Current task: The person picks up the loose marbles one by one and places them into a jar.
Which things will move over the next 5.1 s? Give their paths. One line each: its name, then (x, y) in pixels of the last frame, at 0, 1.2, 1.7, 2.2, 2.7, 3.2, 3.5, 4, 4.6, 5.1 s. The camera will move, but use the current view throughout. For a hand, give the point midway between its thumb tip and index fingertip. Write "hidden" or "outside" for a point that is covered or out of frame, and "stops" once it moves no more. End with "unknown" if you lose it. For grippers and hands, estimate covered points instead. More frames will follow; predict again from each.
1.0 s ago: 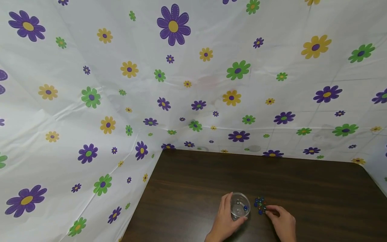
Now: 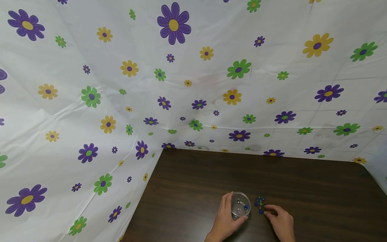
clear glass marble: (264, 209) (263, 210) (263, 210) (264, 208) (264, 204) (257, 199) (252, 198) (244, 199) (241, 203) (240, 203)
right hand: (269, 212) (267, 212) (266, 213) (268, 211) (267, 207) (261, 200) (257, 199) (247, 201) (244, 205) (243, 205)

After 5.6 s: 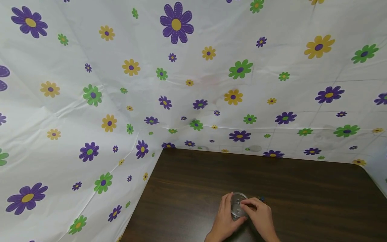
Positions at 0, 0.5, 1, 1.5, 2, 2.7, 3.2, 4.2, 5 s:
right hand: (244, 205) (244, 205) (246, 204) (253, 201) (264, 201) (273, 206) stops

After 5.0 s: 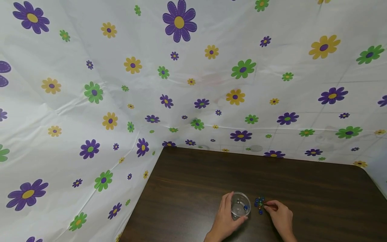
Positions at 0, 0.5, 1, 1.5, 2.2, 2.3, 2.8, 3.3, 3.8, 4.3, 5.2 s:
amber-tinted glass marble: (265, 205) (265, 204) (260, 201) (252, 197) (242, 198) (241, 198) (241, 199) (241, 198) (241, 198) (241, 198) (238, 203)
right hand: (270, 207) (270, 206) (264, 202) (257, 198) (246, 199) (245, 198) (245, 199) (245, 199) (245, 198) (245, 198) (264, 196)

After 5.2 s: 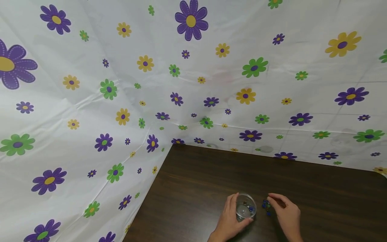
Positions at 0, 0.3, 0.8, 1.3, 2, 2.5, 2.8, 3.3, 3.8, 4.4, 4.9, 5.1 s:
blue glass marble: (268, 214) (268, 214) (268, 214) (268, 214) (268, 214) (268, 214) (268, 214) (268, 212) (268, 212) (268, 212) (268, 206) (266, 202)
right hand: (272, 197) (279, 198) (283, 200) (285, 204) (279, 208) (275, 211) (273, 213) (272, 213) (271, 214) (272, 215) (273, 208) (270, 204)

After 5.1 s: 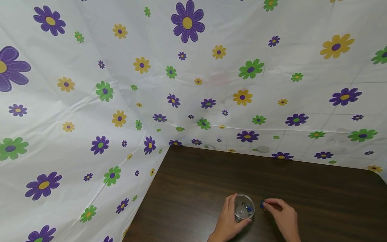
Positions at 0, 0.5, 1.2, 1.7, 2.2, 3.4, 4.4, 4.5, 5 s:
blue glass marble: (264, 202) (255, 201) (247, 202) (245, 204) (245, 204) hidden hidden hidden hidden
right hand: (268, 204) (258, 201) (251, 203) (249, 204) (249, 204) (255, 201) (276, 200) (278, 201) (280, 204)

